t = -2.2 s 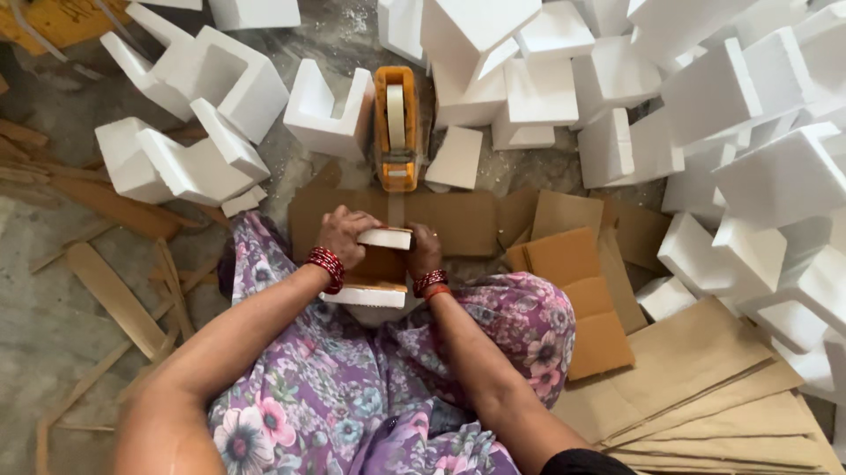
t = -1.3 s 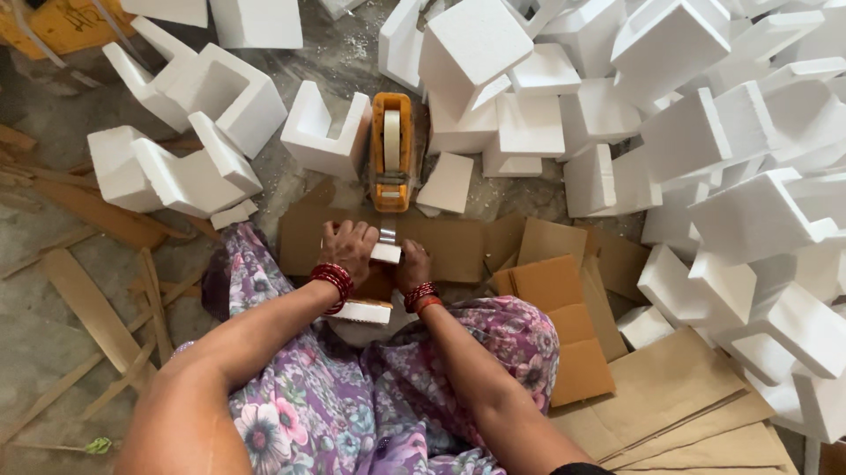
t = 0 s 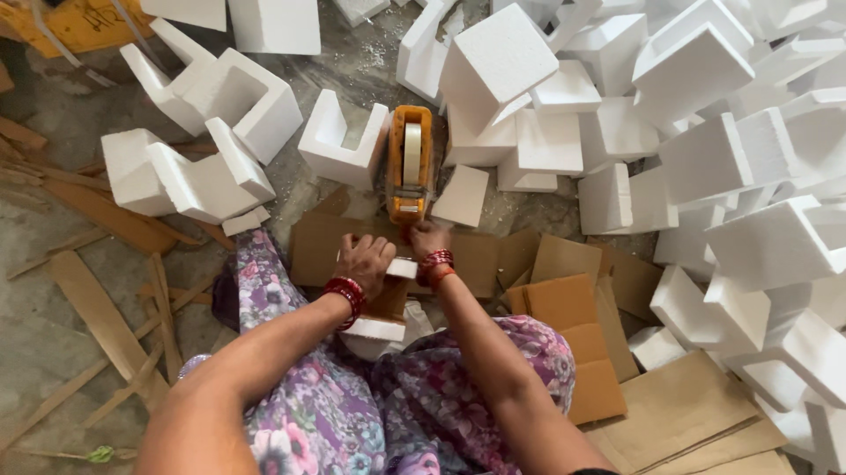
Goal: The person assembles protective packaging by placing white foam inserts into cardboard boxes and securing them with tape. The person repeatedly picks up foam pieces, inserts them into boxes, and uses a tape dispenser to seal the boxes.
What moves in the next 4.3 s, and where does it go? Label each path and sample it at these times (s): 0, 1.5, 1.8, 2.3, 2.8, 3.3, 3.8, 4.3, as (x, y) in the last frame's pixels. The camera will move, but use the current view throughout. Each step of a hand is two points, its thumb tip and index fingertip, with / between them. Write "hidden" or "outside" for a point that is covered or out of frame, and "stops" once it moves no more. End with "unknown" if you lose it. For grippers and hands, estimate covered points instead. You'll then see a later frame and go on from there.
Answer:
U-shaped foam insert covered with brown cardboard: (381, 298) (382, 298) (382, 298) (399, 284) (421, 284) stops
left hand: (381, 268)/(386, 260) (388, 265)/(391, 254) (373, 264)/(386, 254) (366, 266)/(370, 246) (399, 259)/(403, 235) (399, 258)/(409, 239) (398, 257)/(411, 238) (405, 253)/(408, 239)
right hand: (403, 229)/(405, 234) (392, 283)/(400, 247) (388, 274)/(407, 251) (430, 251)/(427, 242) (414, 198)/(426, 211) (420, 276)/(418, 281) (417, 281)/(418, 277) (418, 278)/(422, 267)

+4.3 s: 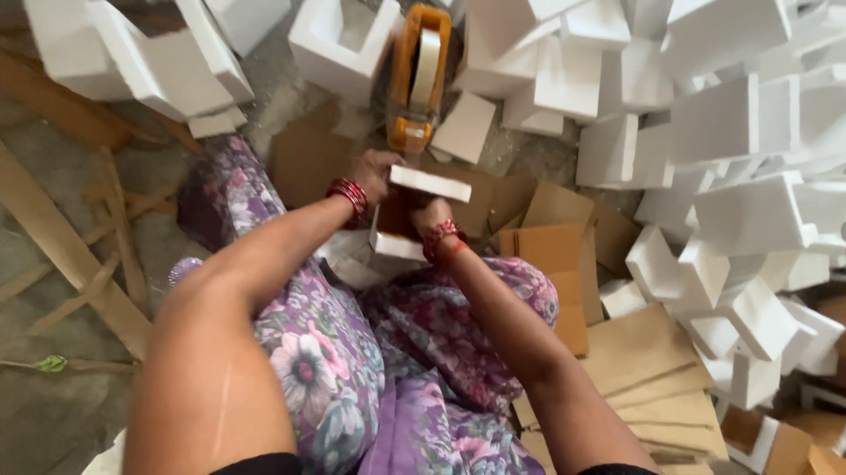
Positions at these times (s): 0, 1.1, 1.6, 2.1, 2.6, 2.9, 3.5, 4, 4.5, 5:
U-shaped foam insert covered with brown cardboard: (416, 214) (410, 224) (407, 233) (410, 221) (416, 233) (416, 231) (412, 228) (403, 235) stops
left hand: (403, 185)/(407, 170) (397, 200)/(393, 178) (395, 206)/(401, 177) (382, 176)/(388, 170) (384, 273)/(390, 249) (378, 270)/(388, 247) (376, 255)/(381, 236) (372, 260)/(382, 236) (374, 262)/(388, 237) (355, 250)/(378, 234)
right hand: (409, 213)/(414, 202) (412, 165)/(417, 165) (411, 181)/(422, 174) (408, 200)/(413, 179) (410, 204)/(411, 183) (411, 206)/(409, 182) (412, 203)/(416, 179) (408, 203)/(417, 187) (416, 203)/(419, 184) (416, 203)/(425, 186)

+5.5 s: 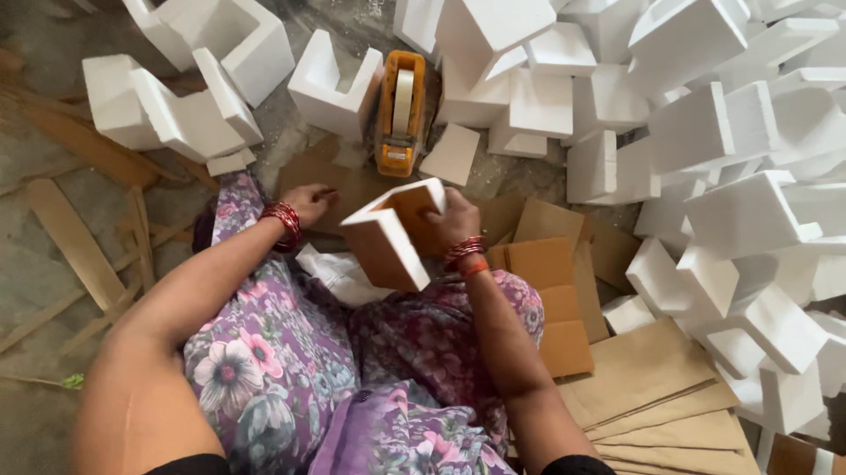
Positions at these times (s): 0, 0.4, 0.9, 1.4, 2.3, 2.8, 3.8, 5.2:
U-shaped foam insert covered with brown cardboard: (394, 232) (392, 225) (383, 230) (387, 222) (386, 216) (396, 223) (381, 246) (373, 263)
left hand: (336, 197)/(332, 190) (349, 175)/(354, 211) (372, 201)/(381, 180) (374, 204)/(378, 176) (378, 201)/(383, 176) (376, 207)/(382, 180) (371, 230)/(373, 201) (358, 260)/(376, 244)
right hand: (422, 211)/(440, 195) (424, 210)/(447, 182) (427, 255)/(429, 212) (414, 145)/(426, 139) (394, 220)/(407, 200) (389, 218)/(391, 208) (397, 154)/(392, 164) (410, 217)/(418, 212)

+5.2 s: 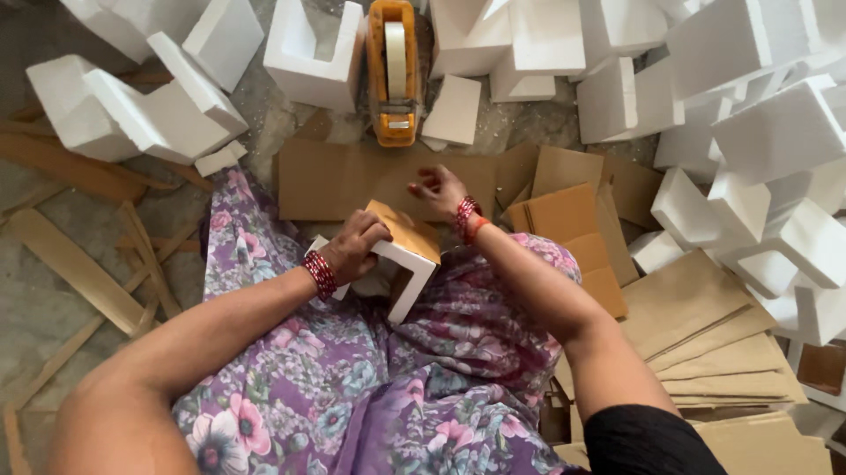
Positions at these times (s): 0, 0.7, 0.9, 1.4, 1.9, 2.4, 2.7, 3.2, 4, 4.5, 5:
U-shaped foam insert covered with brown cardboard: (390, 257) (396, 202) (408, 198) (389, 186) (403, 235) hidden hidden hidden hidden hidden hidden
white U-shaped foam insert: (706, 208) (706, 208) (706, 208) (706, 208) (706, 208) (706, 208) (706, 208) (714, 193) (484, 165) (471, 165) (419, 175)
left hand: (373, 257)/(389, 237) (364, 184)/(357, 163) (376, 182)/(369, 159) (346, 164)/(326, 142) (362, 199)/(357, 177) (320, 246)/(317, 225) (325, 252)/(323, 234) (307, 261)/(305, 243) (281, 218)/(277, 197) (303, 197)/(282, 174) (317, 205)/(294, 178)
right hand: (415, 191)/(423, 183) (413, 230)/(402, 220) (401, 212)/(392, 196) (415, 248)/(404, 242) (448, 253)/(470, 207) (769, 228)/(814, 205) (672, 210)/(713, 187) (702, 171)/(709, 172) (504, 169)/(544, 119) (430, 179)/(456, 152) (373, 194)/(401, 160)

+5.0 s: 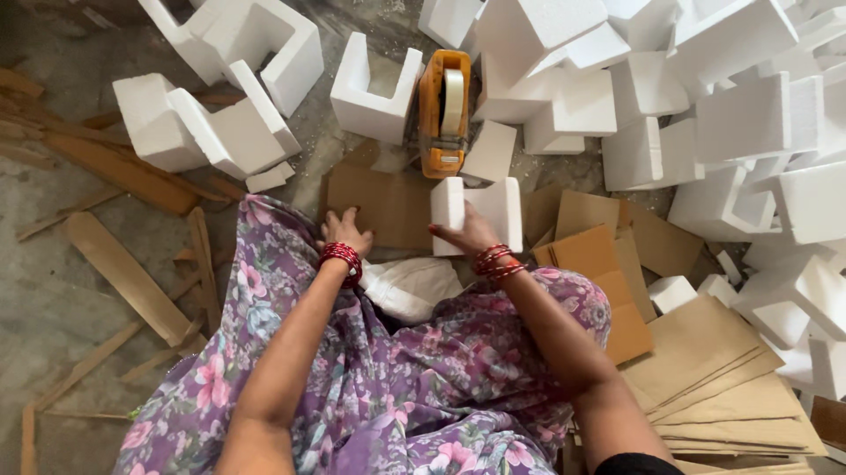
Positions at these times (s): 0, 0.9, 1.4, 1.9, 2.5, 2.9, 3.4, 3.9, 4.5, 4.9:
white U-shaped foam insert: (476, 215) (456, 217) (454, 216) (443, 217) (439, 217) (440, 215) (439, 228) (440, 233) (446, 225) (448, 226)
long brown cardboard strip: (423, 214) (428, 219) (425, 221) (437, 221) (475, 220) (476, 219) (437, 237) (428, 273) hidden hidden
left hand: (372, 233)/(353, 205) (354, 221)/(349, 188) (355, 227)/(340, 190) (405, 225)/(399, 204) (415, 231)/(403, 204) (417, 231)/(404, 202) (418, 245)/(405, 230) (404, 264)/(411, 200) (425, 277)/(440, 200) (424, 275)/(439, 202)
right hand: (433, 228)/(457, 200) (409, 226)/(433, 200) (406, 226)/(431, 200) (407, 207)/(410, 199) (528, 219)/(532, 217) (509, 217)/(514, 215) (465, 249)/(485, 215) (473, 219)/(451, 192) (456, 214)/(468, 168) (454, 211)/(472, 168)

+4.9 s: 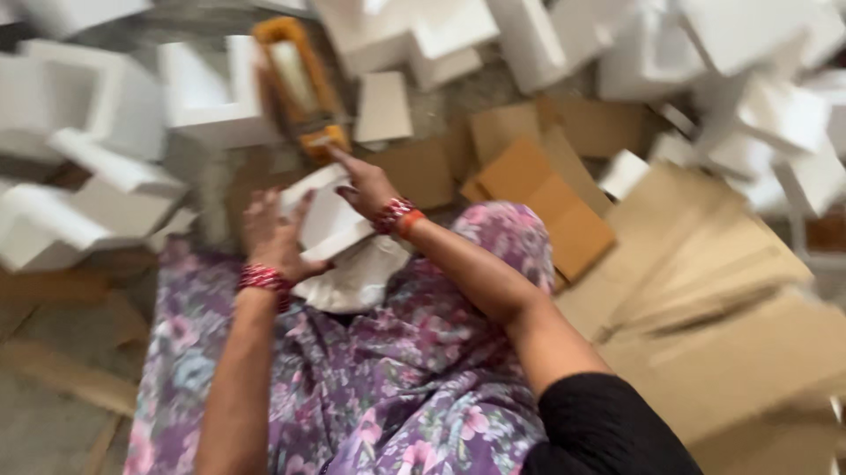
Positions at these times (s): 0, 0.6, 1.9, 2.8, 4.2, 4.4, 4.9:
long brown cardboard strip: hidden hidden hidden (362, 279) (357, 279) (356, 276) (341, 280)
orange creased cardboard sheet: (546, 206) (537, 203) (628, 145) (330, 190) (328, 218) (324, 213) (317, 217)
left hand: (329, 268)/(310, 188) (325, 275)/(305, 196) (327, 270)/(302, 188) (302, 244)/(278, 180) (305, 191)/(296, 174) (302, 189)/(297, 171) (301, 196)/(307, 171)
right hand: (335, 189)/(328, 138) (534, 211)/(532, 167) (612, 160)/(679, 82) (351, 192)/(349, 174) (353, 197)/(354, 190) (356, 173)/(352, 147) (353, 176)/(344, 145)

